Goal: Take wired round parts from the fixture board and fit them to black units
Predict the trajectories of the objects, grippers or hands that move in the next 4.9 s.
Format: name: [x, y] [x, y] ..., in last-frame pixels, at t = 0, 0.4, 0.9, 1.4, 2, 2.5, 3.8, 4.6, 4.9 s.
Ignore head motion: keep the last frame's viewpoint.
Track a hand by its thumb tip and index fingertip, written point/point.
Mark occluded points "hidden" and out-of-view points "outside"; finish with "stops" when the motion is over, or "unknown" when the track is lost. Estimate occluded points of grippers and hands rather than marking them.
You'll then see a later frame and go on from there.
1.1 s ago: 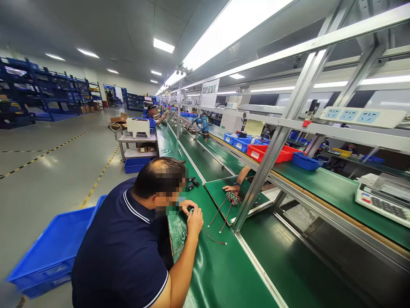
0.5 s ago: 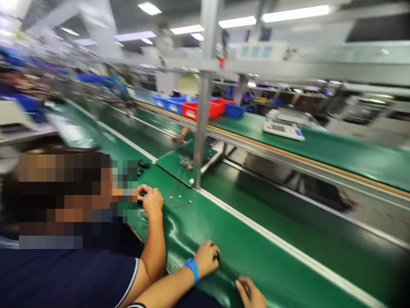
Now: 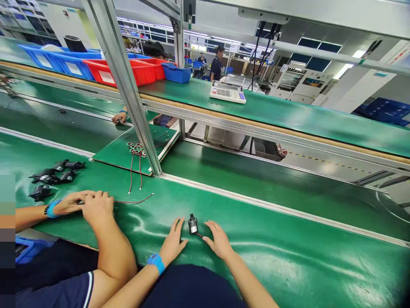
black pump unit with wire: [193, 225] [195, 222] [202, 223] [201, 222] [202, 220] [199, 218] [212, 224] [209, 223] [203, 220]
black pump unit with wire: hidden hidden [153, 201] [176, 213] [194, 217] [195, 218] [206, 221] [204, 219] [198, 216]
black pump unit with wire: hidden hidden hidden hidden hidden hidden hidden [152, 199] [187, 211]
left hand: [184, 240]/[185, 218] [186, 241]/[184, 222] [168, 217]/[163, 206] [177, 218]/[172, 210] [194, 226]/[191, 212] [185, 223]/[183, 219] [181, 232]/[182, 226] [154, 202]/[151, 198] [188, 215]/[187, 204]
right hand: [205, 238]/[204, 223] [193, 230]/[194, 218] [200, 228]/[204, 220] [199, 232]/[202, 219] [199, 231]/[203, 213] [191, 227]/[194, 211] [204, 227]/[211, 217] [201, 227]/[207, 215] [194, 225]/[201, 213]

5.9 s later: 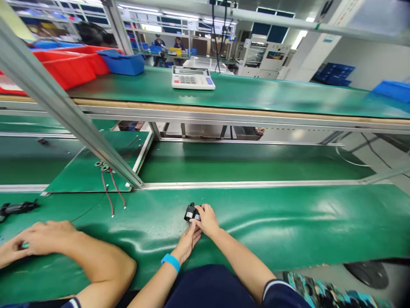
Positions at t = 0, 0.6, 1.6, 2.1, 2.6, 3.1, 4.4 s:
black pump unit with wire: [194, 214] [321, 266] hidden hidden hidden hidden hidden
black pump unit with wire: [190, 212] [318, 254] hidden hidden hidden hidden hidden
left hand: [195, 222]/[202, 221] [277, 273]/[269, 271] outside outside outside outside outside
right hand: [192, 220]/[195, 207] [329, 263]/[320, 257] outside outside outside outside outside

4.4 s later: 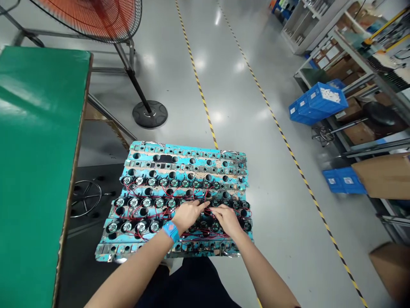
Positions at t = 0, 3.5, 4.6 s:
left hand: [201, 208]/[208, 203] outside unknown

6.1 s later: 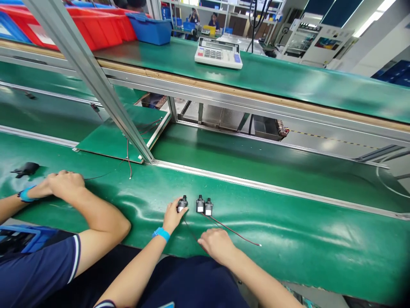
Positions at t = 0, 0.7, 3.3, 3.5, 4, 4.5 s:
pair of black pump units with wires: [204, 205] [205, 203] outside outside outside outside
black pump unit with wire: [182, 204] [193, 200] outside outside outside outside
left hand: [185, 207]/[181, 198] [193, 204]/[190, 196] outside outside unknown
right hand: [200, 239]/[204, 235] [206, 213]/[206, 194] outside outside outside outside

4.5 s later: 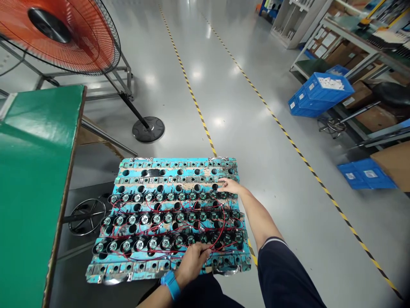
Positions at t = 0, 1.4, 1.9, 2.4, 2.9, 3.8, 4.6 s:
left hand: [210, 248]/[214, 253] [203, 218]/[207, 215] [203, 207]/[206, 205] [203, 206]/[208, 201] [203, 206]/[208, 202] [199, 208]/[203, 206] [212, 211]/[204, 209]
right hand: [218, 191]/[218, 181] [228, 206]/[228, 206] [229, 201]/[230, 205] [232, 199]/[232, 200] [232, 202]/[234, 202] [233, 204]/[236, 205] [232, 204]/[232, 203]

